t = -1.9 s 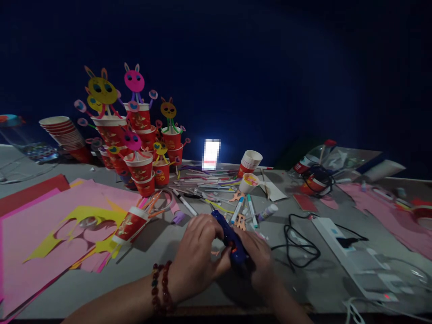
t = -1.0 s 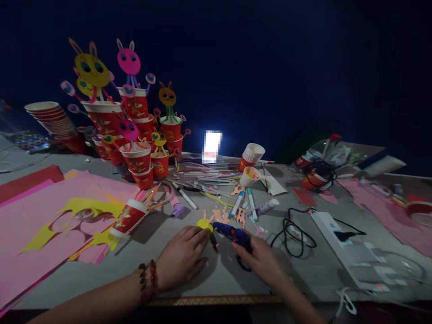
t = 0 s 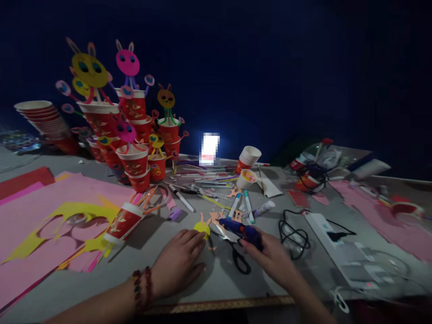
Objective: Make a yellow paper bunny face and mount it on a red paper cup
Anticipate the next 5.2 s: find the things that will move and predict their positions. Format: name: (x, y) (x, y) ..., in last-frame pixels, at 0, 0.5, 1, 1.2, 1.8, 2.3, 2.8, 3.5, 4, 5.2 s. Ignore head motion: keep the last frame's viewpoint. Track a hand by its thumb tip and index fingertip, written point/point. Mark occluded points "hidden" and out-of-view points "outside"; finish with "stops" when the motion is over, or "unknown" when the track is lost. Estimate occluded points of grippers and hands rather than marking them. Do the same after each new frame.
blue hot glue gun: (243, 231) (307, 194) (279, 190) (280, 190) (276, 193) stops
left hand: (202, 263)/(209, 244) (198, 257)/(210, 244) (201, 253)/(211, 245) (200, 254)/(211, 245) (197, 252)/(206, 240) (198, 239)/(200, 227) (197, 239)/(199, 227) (202, 230)/(198, 221) (200, 216)/(195, 218) (199, 219)/(196, 220)
right hand: (243, 239)/(241, 238) (302, 200)/(301, 202) (277, 191)/(276, 190) (281, 193)/(282, 194) (231, 237)/(227, 236) (209, 243)/(209, 237) (210, 241)/(210, 235) (206, 228)/(207, 225) (205, 226)/(206, 224) (207, 225)/(206, 223)

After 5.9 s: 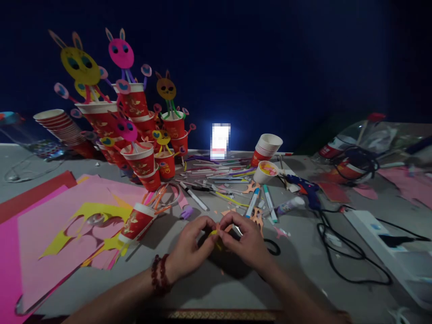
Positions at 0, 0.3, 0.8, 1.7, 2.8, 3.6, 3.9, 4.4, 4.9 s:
yellow paper bunny face: (216, 238) (215, 235) (215, 237) (214, 240) (216, 229) (212, 231) (200, 234) (218, 227) (214, 222)
left hand: (216, 233)/(217, 236) (215, 233)/(216, 236) (214, 234)/(215, 236) (215, 230)/(214, 234) (214, 225)/(209, 227) (213, 221)/(211, 229) (209, 229)/(209, 240) (209, 222)/(215, 228) (213, 226)/(207, 230)
right hand: (221, 230)/(222, 231) (221, 231)/(221, 232) (222, 231)/(221, 232) (220, 230)/(220, 229) (221, 226)/(226, 230) (236, 211)/(238, 228) (218, 232)/(211, 225) (228, 222)/(231, 227) (231, 216)/(233, 229)

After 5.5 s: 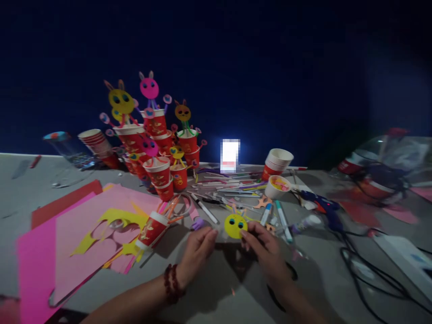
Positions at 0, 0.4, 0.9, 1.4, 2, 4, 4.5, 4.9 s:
blue hot glue gun: (324, 205) (324, 205) (324, 205) (324, 205) (324, 205) (320, 202) (331, 199) (353, 199)
yellow paper bunny face: (236, 226) (244, 225) (235, 226) (227, 232) (232, 228) (226, 240) stops
red paper cup with orange straws: (151, 231) (151, 231) (154, 223) (168, 258) (198, 253) (198, 260) (198, 258) (197, 256)
left hand: (214, 229)/(208, 248) (206, 231)/(210, 231) (162, 226)/(151, 227) (177, 259)/(174, 226) (196, 240)/(204, 232) (205, 234)/(212, 230) unknown
right hand: (241, 230)/(245, 236) (249, 231)/(251, 233) (242, 236)/(242, 237) (235, 235)/(238, 241) (241, 227)/(237, 231) (325, 211)/(332, 218) (336, 211)/(340, 206) (349, 206)/(351, 211)

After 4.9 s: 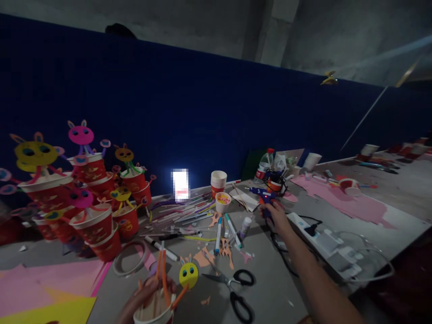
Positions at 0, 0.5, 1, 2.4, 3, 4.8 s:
blue hot glue gun: (264, 196) (272, 191) (265, 190) (225, 274) (231, 266) (252, 192)
red paper cup with orange straws: (155, 312) (158, 316) (158, 314) outside outside hidden
left hand: (164, 276)/(167, 276) (164, 282)/(165, 284) (166, 280)/(164, 280) (160, 298)/(167, 296) (159, 298)/(166, 295) unknown
right hand: (263, 202)/(266, 205) (267, 200)/(269, 203) (271, 196)/(258, 193) (211, 294)/(211, 269) (217, 284)/(216, 268) (257, 192)/(253, 190)

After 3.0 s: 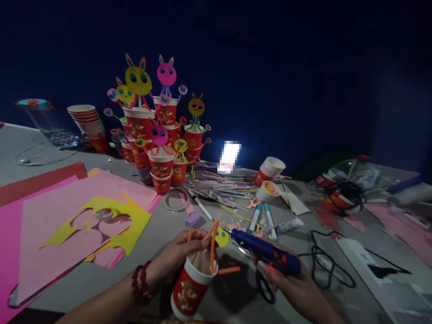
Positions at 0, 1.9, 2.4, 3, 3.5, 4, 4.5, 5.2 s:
blue hot glue gun: (267, 252) (303, 195) (306, 198) (311, 203) stops
red paper cup with orange straws: (192, 286) hidden (260, 272) (244, 293) (247, 312) (211, 303) (179, 323) (179, 323)
right hand: (261, 261)/(257, 247) (318, 198)/(311, 194) unknown

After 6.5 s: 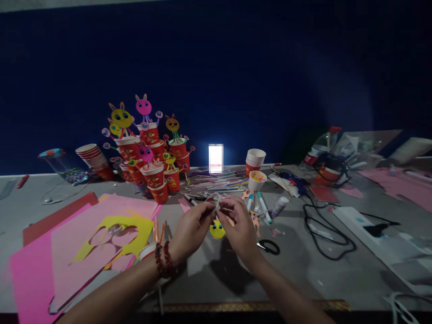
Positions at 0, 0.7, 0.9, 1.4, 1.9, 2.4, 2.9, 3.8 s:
red paper cup with orange straws: (150, 254) (150, 254) (150, 254) (150, 254) (150, 254) (150, 254) (150, 254) (172, 254)
roll of tape: (211, 202) (211, 205) (212, 204) (213, 206) (215, 209) (179, 198) (174, 204) (174, 204)
left hand: (214, 214)/(218, 212) (215, 222)/(218, 220) (215, 222)/(218, 219) (213, 220)/(218, 217) (208, 215)/(213, 216) (177, 203)/(181, 205) (141, 216)/(142, 218) (178, 266)/(177, 249)
right hand: (221, 211)/(220, 204) (223, 217)/(223, 217) (225, 216)/(226, 214) (228, 222)/(229, 223) (232, 221)/(233, 224) (241, 227)/(242, 229) (242, 237)/(243, 239) (197, 262)/(216, 221)

